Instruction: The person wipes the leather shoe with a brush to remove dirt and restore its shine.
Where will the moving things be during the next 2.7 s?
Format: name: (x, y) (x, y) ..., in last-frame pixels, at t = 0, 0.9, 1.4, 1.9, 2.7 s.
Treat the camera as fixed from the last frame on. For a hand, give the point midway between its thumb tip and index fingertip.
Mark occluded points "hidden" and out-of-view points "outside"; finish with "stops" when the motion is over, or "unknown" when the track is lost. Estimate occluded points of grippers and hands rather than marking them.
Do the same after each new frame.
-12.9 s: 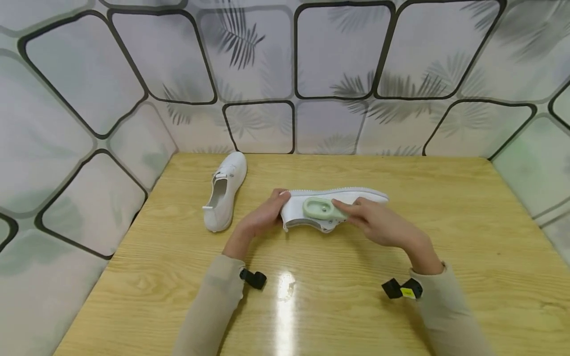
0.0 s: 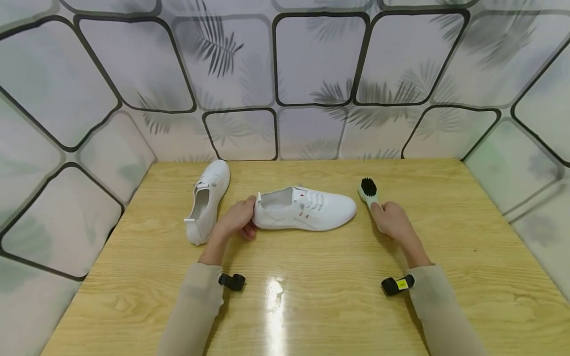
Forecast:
light green shoe brush: (371, 199) (371, 205) (372, 208) (373, 214) (373, 214)
right hand: (373, 210) (370, 225) (370, 213) (345, 207) unknown

